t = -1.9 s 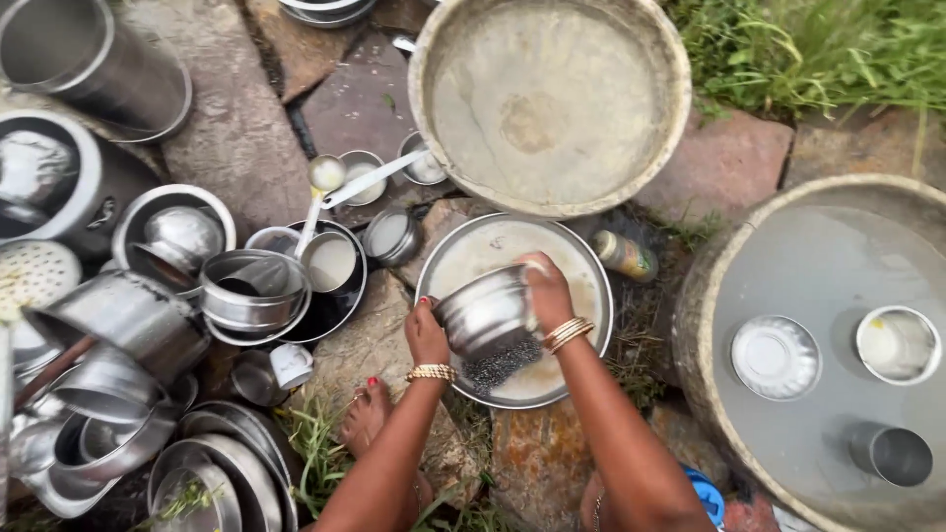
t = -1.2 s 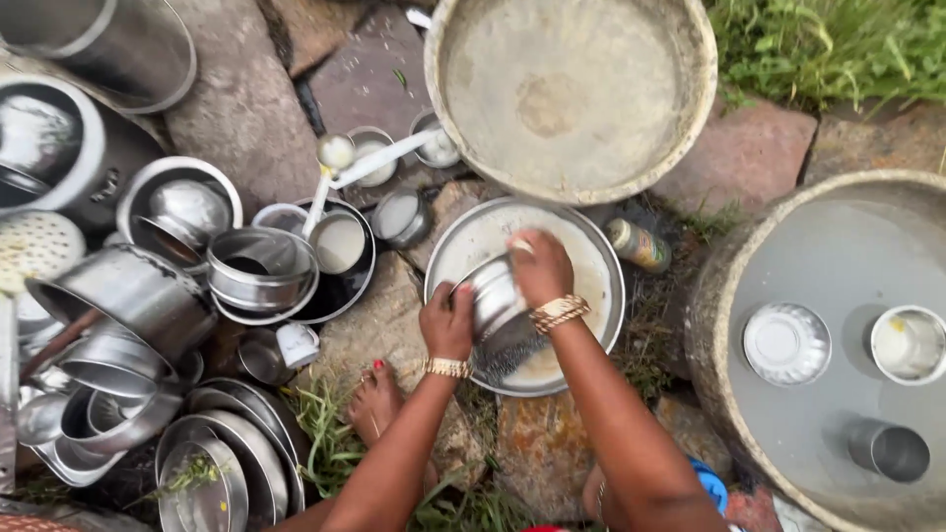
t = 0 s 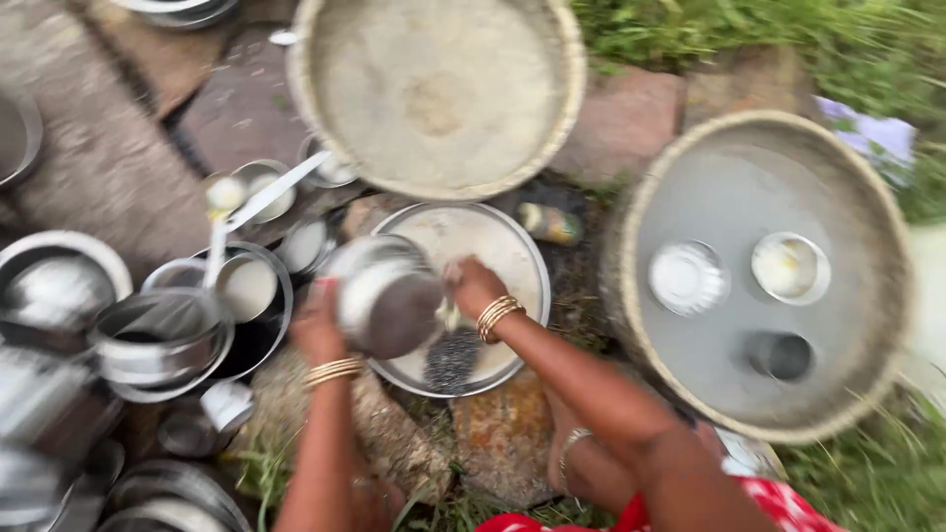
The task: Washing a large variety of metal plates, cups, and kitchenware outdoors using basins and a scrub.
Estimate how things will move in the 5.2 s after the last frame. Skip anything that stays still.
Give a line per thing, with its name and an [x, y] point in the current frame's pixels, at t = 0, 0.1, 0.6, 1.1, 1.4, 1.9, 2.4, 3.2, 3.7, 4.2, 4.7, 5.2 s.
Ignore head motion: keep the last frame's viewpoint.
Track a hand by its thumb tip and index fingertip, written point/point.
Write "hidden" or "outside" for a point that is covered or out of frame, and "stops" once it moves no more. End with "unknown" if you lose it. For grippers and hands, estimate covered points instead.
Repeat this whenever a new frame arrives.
wide steel pot: [384, 299] [396, 259] [735, 287] [717, 309] [711, 298] stops
small steel bowl: [305, 245] [305, 245] [305, 245] [305, 245] [257, 263] [309, 300] [361, 303] [484, 366] [348, 339] [397, 335] [413, 332] [397, 327]
pale yellow scrub cloth: [448, 310] [475, 341] [475, 341] [475, 341] [475, 341] [410, 268] [393, 310] [466, 264] [412, 295] [410, 288] [429, 288] [444, 273]
left hand: [336, 284]/[339, 301] [332, 240]/[352, 241] [672, 250]/[668, 244] [319, 276]/[311, 260] [274, 263]/[275, 259] [293, 291]/[314, 287] [351, 304]/[370, 294] [481, 311]/[483, 307] [327, 328]/[341, 323] [426, 332]/[428, 314] [437, 352]/[439, 326] [373, 316]/[401, 313]
right hand: [458, 267]/[451, 253] [504, 290]/[503, 272] [803, 260]/[796, 273] [682, 340]/[682, 331] [532, 330]/[520, 320] [424, 276]/[405, 250] [400, 311]/[383, 299] [464, 239]/[458, 242] [409, 297]/[395, 286] [407, 280]/[401, 283] [431, 272]/[420, 283] [460, 283]/[441, 284]

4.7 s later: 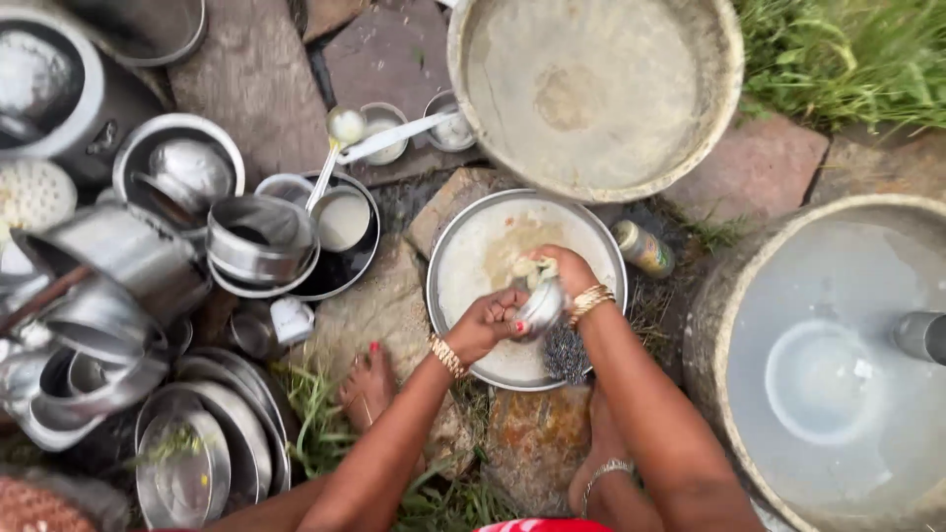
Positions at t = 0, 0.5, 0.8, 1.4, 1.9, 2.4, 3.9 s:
small steel bowl: [540, 303] [518, 294] [497, 279] [509, 271] [501, 278] [509, 259] [499, 273]
pale yellow scrub cloth: [532, 269] [549, 260] [530, 239] hidden hidden hidden [506, 283]
left hand: [526, 332]/[534, 308] [473, 276]/[498, 283] [469, 287]/[479, 247] [514, 258]/[519, 246] [522, 256]/[529, 244] [509, 238]/[514, 230] [483, 255]/[499, 243]
right hand: [541, 254]/[525, 261] [564, 275]/[542, 269] [538, 246]/[545, 237] [491, 304]/[486, 295] [488, 313]/[480, 299] [499, 298]/[493, 287] [520, 283]/[517, 279]

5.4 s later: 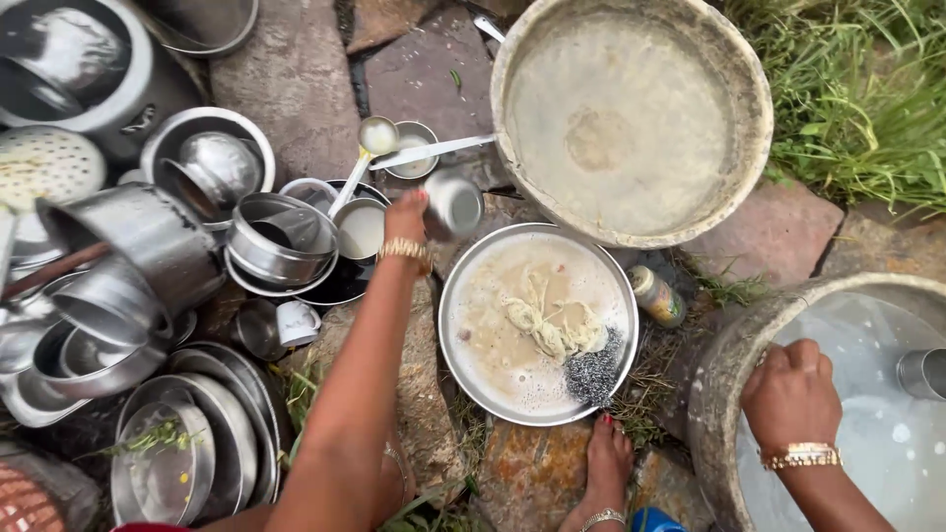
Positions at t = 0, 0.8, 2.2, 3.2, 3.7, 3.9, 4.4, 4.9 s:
small steel bowl: [452, 204] [483, 305] [475, 320] [501, 340] [517, 338] [551, 346] hidden hidden
small steel bowl: [409, 149] [409, 149] [409, 149] [409, 149] [409, 149] [409, 149] [396, 148] [401, 169]
pale yellow scrub cloth: [550, 325] [508, 302] [548, 288] [540, 302] [536, 309] [533, 321] [526, 348] [485, 346]
left hand: [426, 194]/[429, 196] [476, 297]/[482, 295] [423, 282]/[471, 284] [500, 297]/[505, 303] [485, 279]/[485, 288] [505, 289]/[510, 280] [418, 185]/[418, 179] [396, 169]/[398, 171]
right hand: [766, 365]/[771, 360] [498, 300]/[489, 294] [558, 277]/[556, 272] [491, 329]/[496, 309] [526, 303]/[523, 314] [558, 308]/[555, 299] [796, 433]/[806, 438] [487, 371]/[468, 334]

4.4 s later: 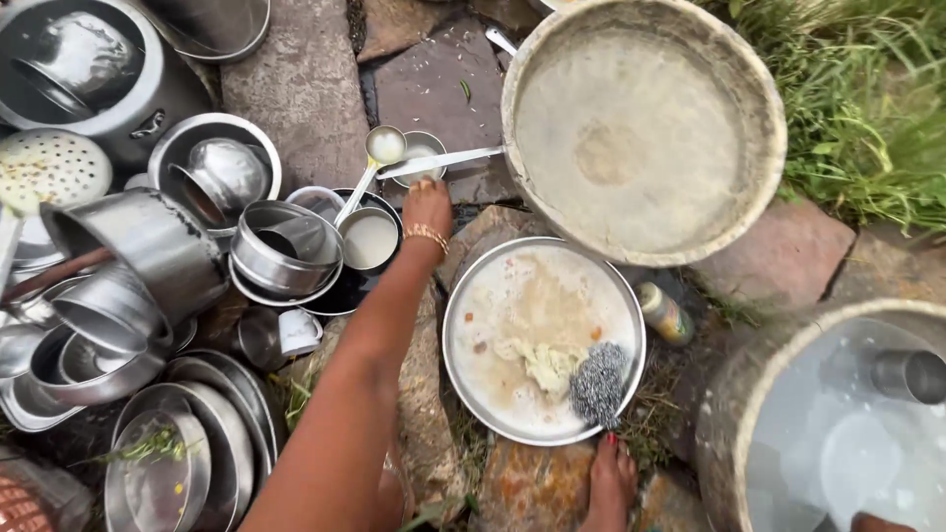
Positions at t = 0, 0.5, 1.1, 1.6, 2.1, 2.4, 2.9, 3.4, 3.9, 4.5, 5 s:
small steel bowl: [418, 158] [421, 182] [530, 347] [525, 356] [523, 353] [527, 364] [506, 326] [508, 321] [519, 325] [520, 325] [530, 342]
pale yellow scrub cloth: [544, 364] [502, 359] [544, 312] [556, 341] [555, 327] hidden hidden hidden [513, 318] [521, 336] [522, 349]
left hand: [438, 195]/[438, 189] [417, 179]/[419, 181] [518, 340]/[530, 332] [492, 292]/[505, 325] [477, 287]/[491, 319] [509, 299]/[508, 328] [489, 299]/[499, 300] [514, 317]/[506, 290] [512, 296]/[526, 304] [508, 308]/[515, 297] [506, 314]/[519, 309]
right hand: [826, 462]/[837, 467] [505, 388]/[486, 348] [548, 296]/[533, 300] [558, 319]/[545, 326] [568, 317]/[544, 330] [537, 319]/[528, 318] [540, 317]/[527, 328] [514, 322]/[514, 308] [517, 366]/[504, 347] [493, 351]/[499, 332] [499, 375]/[497, 345]

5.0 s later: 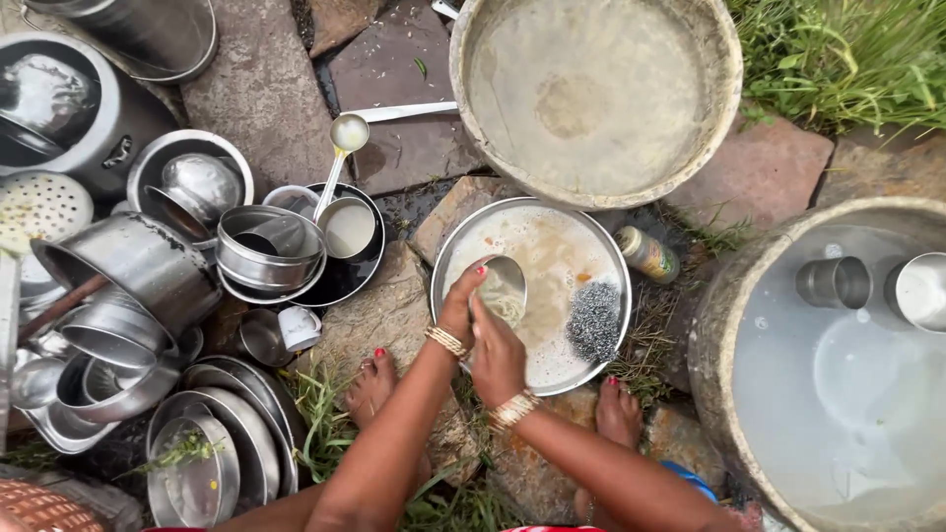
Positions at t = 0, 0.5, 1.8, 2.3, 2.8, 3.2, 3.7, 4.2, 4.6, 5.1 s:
small steel bowl: [498, 290] [494, 304] [832, 368] [821, 363] [801, 352] stops
steel tumbler: [284, 233] [284, 233] hidden [289, 191] [472, 250] [484, 262] [503, 299] [502, 305] [469, 280] [492, 305]
pale yellow scrub cloth: [503, 306] hidden [527, 315] [527, 315] [525, 291] [519, 289] [488, 334] [512, 324] [545, 246] [492, 272]
left hand: [481, 274]/[495, 270] [494, 268]/[504, 277] [298, 219]/[281, 204] [310, 222]/[267, 175] [483, 243]/[433, 223] [476, 239]/[448, 234] [499, 270]/[490, 269] [495, 276]/[495, 284] [485, 271]/[465, 249] [482, 275]/[502, 284]
right hand: [482, 331]/[474, 304] [495, 308]/[485, 288] [810, 343]/[824, 345] [815, 357]/[812, 341] [526, 296]/[514, 280] [507, 290]/[510, 266] [480, 343]/[478, 319] [501, 342]/[491, 315] [534, 265]/[549, 226] [493, 277]/[493, 260]

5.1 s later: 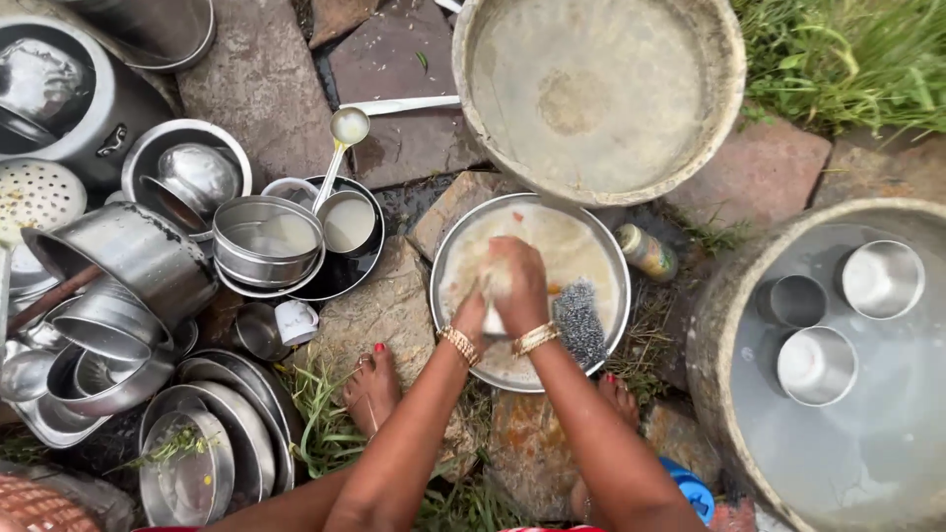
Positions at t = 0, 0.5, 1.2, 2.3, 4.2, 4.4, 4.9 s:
steel tumbler: [495, 307] [517, 304] [512, 308] [503, 296] hidden hidden hidden
long-handled steel slotted spoon: [406, 105] [406, 105] [406, 105] [406, 105] [358, 30] [355, 159] [430, 292]
pale yellow scrub cloth: [497, 275] [509, 267] [542, 270] [526, 292] [552, 316] [544, 311] [541, 287]
left hand: [485, 277]/[505, 285] [549, 334]/[508, 280] [513, 282]/[529, 283] [503, 270]/[515, 274] [340, 32]/[337, 38] [346, 160]/[347, 153] [439, 287]/[436, 283]
right hand: [498, 281]/[498, 264] [510, 263]/[523, 259] [540, 268]/[529, 256] [517, 278]/[507, 262] unknown

